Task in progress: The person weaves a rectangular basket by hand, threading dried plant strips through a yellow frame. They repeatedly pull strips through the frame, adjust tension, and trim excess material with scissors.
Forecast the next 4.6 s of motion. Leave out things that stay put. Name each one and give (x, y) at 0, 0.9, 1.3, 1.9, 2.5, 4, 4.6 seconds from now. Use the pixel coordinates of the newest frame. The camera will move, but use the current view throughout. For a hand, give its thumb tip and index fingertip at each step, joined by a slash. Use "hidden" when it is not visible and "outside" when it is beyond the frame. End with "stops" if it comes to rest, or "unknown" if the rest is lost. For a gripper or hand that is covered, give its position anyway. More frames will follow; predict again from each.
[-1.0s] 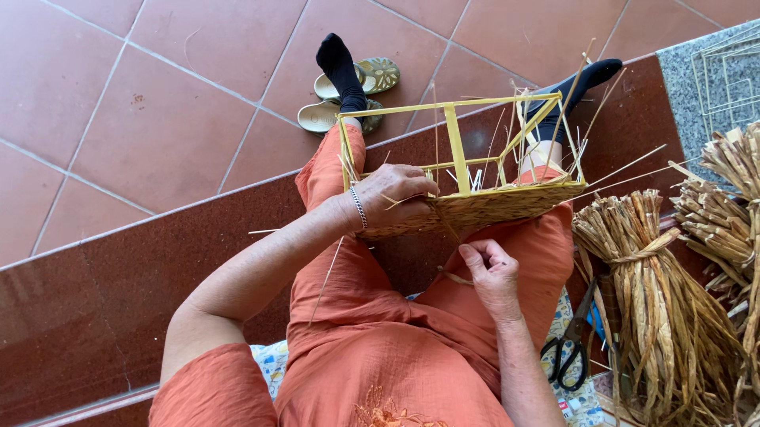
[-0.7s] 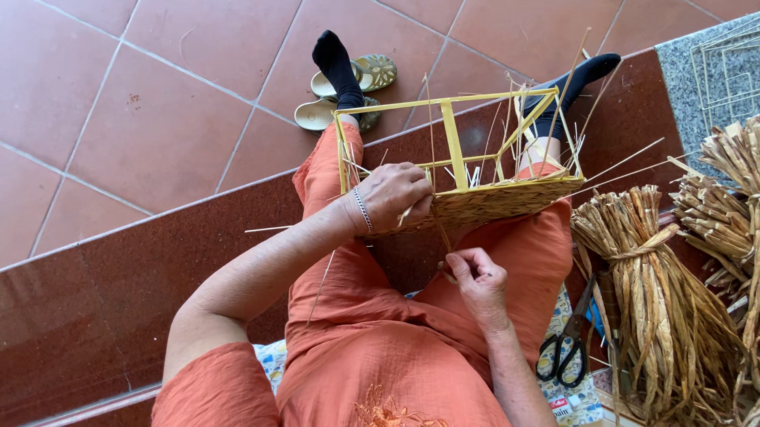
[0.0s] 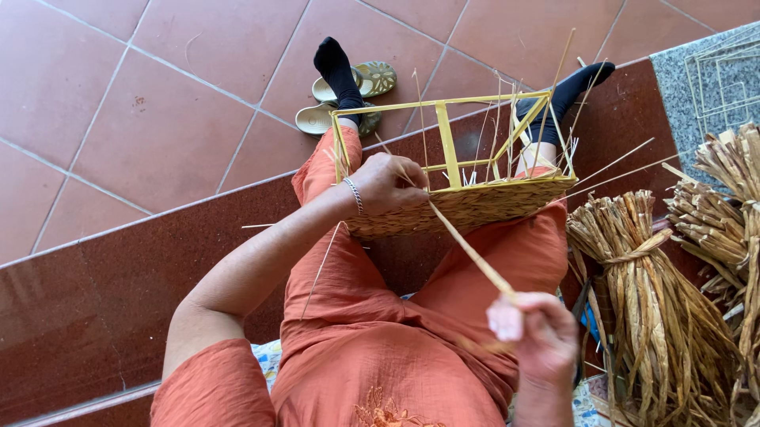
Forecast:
dried plant strip: (474, 255) (439, 227) (437, 223) (447, 183) (425, 189) (498, 261) (475, 225)
left hand: (420, 196)/(422, 186) (413, 178)/(418, 142) (419, 179)/(425, 170) (435, 183)/(435, 178) (434, 191)/(438, 187) (406, 220)/(440, 174) (434, 184)/(434, 184)
right hand: (539, 315)/(522, 305) (443, 244)/(435, 246) (447, 206)/(428, 215) (443, 214)/(444, 194) (441, 206)/(451, 200) (556, 325)/(560, 324) (454, 210)/(464, 210)

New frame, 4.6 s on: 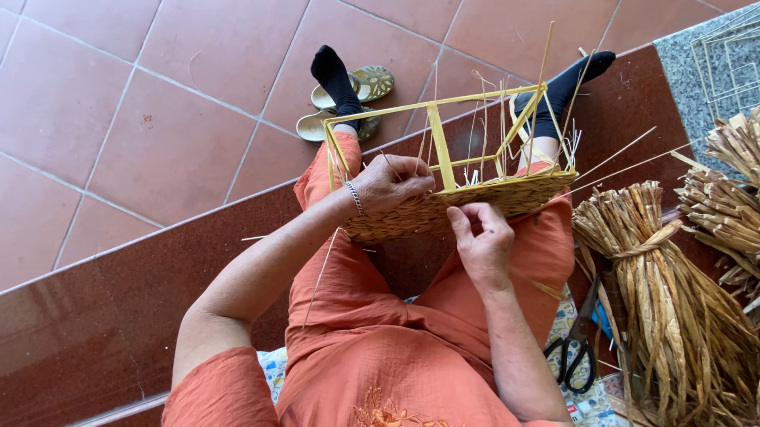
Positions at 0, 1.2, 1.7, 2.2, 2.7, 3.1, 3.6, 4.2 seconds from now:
dried plant strip: (473, 225) (527, 268) (486, 306) (456, 254) (445, 171) (438, 183) (461, 178) (435, 212)
left hand: (429, 185)/(429, 185) (411, 199)/(423, 176) (388, 164)/(419, 133) (434, 182)/(441, 166) (432, 184)/(436, 178) (426, 192)/(429, 185) (428, 193)/(435, 190) (428, 176)/(435, 173)
right hand: (450, 211)/(460, 210) (580, 343)/(581, 317) (522, 254)/(498, 269) (462, 190)/(451, 211) (435, 221)/(437, 204) (434, 223)/(433, 204) (434, 213)/(443, 205) (444, 264)/(444, 268)

